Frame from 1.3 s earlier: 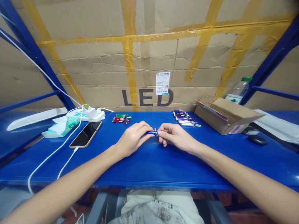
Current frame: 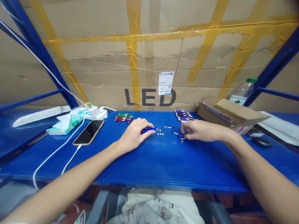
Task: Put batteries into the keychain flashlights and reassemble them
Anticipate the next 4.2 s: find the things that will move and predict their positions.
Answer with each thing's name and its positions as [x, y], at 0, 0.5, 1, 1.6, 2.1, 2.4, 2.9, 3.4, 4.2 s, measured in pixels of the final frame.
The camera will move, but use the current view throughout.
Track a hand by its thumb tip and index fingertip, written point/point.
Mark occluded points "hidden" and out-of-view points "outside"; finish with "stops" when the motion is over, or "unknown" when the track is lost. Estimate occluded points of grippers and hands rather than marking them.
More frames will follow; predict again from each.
blue end cap with carabiner: [181, 138] [179, 139] [179, 141] [175, 140] [173, 137] [173, 133] [170, 129] [169, 131] [168, 132]
right hand: [186, 137]/[185, 135] [181, 140]/[182, 138] [182, 144]/[178, 141] [175, 141]/[177, 141] [173, 142]/[173, 140] [172, 136]/[172, 135] [169, 129]/[169, 130] [170, 131]/[169, 132] [171, 137]/[174, 139]

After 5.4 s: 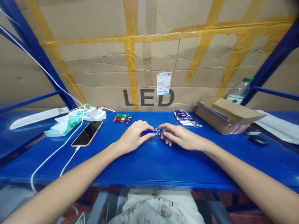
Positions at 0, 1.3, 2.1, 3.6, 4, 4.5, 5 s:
blue keychain flashlight body: [150, 132] [152, 133] [152, 132] [150, 141] [150, 141] [150, 142] [150, 145]
blue end cap with carabiner: [161, 131] [160, 131] [160, 131] [159, 140] [160, 142] [160, 145] [162, 147]
left hand: [154, 134]/[154, 132] [157, 136]/[156, 134] [157, 134]/[157, 132] [155, 143]/[155, 142] [153, 142]/[153, 142] [151, 144]/[152, 143] [146, 132]/[147, 130]
right hand: [163, 133]/[157, 132] [162, 133]/[156, 134] [162, 133]/[154, 131] [163, 136]/[163, 138] [163, 141]/[164, 142] [165, 147]/[165, 147] [163, 135]/[157, 133]

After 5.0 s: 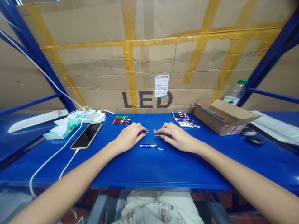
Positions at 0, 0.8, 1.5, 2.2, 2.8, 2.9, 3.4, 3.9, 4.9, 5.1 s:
blue keychain flashlight body: [145, 132] [146, 133] [150, 136] [151, 134] [152, 135] [153, 136] [155, 138] [157, 139] stops
left hand: [145, 134]/[147, 131] [149, 134]/[150, 133] [153, 134]/[151, 132] [153, 138]/[151, 134] [153, 139]/[154, 136] [153, 139]/[155, 136] [156, 142]/[157, 139] [158, 143]/[159, 141] stops
right hand: [161, 136]/[155, 135] [161, 140]/[160, 143] [163, 142]/[164, 142] [163, 141]/[159, 138] [162, 138]/[158, 135] [162, 136]/[159, 132] [160, 136]/[157, 131] stops

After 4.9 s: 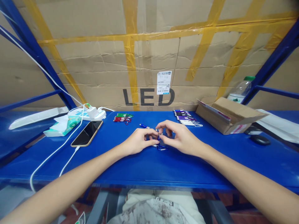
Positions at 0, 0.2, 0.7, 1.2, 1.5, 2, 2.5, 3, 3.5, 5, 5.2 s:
blue keychain flashlight body: [158, 138] [159, 138] [154, 133] [152, 130] [153, 130] [153, 130] [153, 130] [153, 130] [153, 130] [156, 136] [156, 136]
left hand: [160, 142]/[160, 140] [160, 142]/[160, 139] [156, 136]/[158, 133] [154, 133]/[154, 129] [154, 134]/[154, 129] [154, 134]/[154, 130] [154, 134]/[154, 130] [154, 134]/[154, 130] [154, 134]/[154, 130] [156, 139]/[158, 136] [156, 139]/[158, 136]
right hand: [161, 136]/[157, 131] [161, 136]/[157, 131] [164, 133]/[159, 130] [165, 136]/[157, 135] [163, 137]/[157, 136] [163, 137]/[157, 136] [165, 134]/[159, 131] [164, 135]/[160, 136] [166, 135]/[161, 135] [162, 134]/[155, 124] [161, 134]/[155, 124]

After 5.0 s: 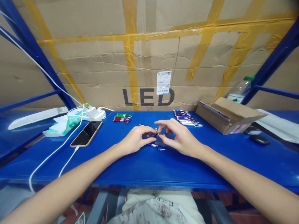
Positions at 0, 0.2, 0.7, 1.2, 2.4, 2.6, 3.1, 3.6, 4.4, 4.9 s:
blue keychain flashlight body: [156, 136] [156, 136] [156, 137] [154, 133] [155, 136] [155, 136] [153, 131] [152, 128] [153, 130] [155, 132]
blue end cap with carabiner: hidden hidden hidden hidden hidden hidden [167, 131] [168, 131] [164, 130] [160, 130]
left hand: [156, 139]/[158, 136] [156, 139]/[158, 136] [156, 140]/[158, 137] [155, 138]/[157, 134] [155, 138]/[157, 136] [155, 138]/[157, 136] [153, 135]/[154, 131] [152, 132]/[155, 123] [152, 133]/[155, 125] [154, 135]/[157, 131]
right hand: [161, 134]/[155, 124] [161, 134]/[155, 124] [161, 134]/[155, 125] [163, 131]/[157, 123] [160, 134]/[155, 127] [161, 134]/[155, 127] [168, 123]/[163, 118] [172, 128]/[173, 132] [166, 129]/[165, 131] [162, 128]/[162, 130]

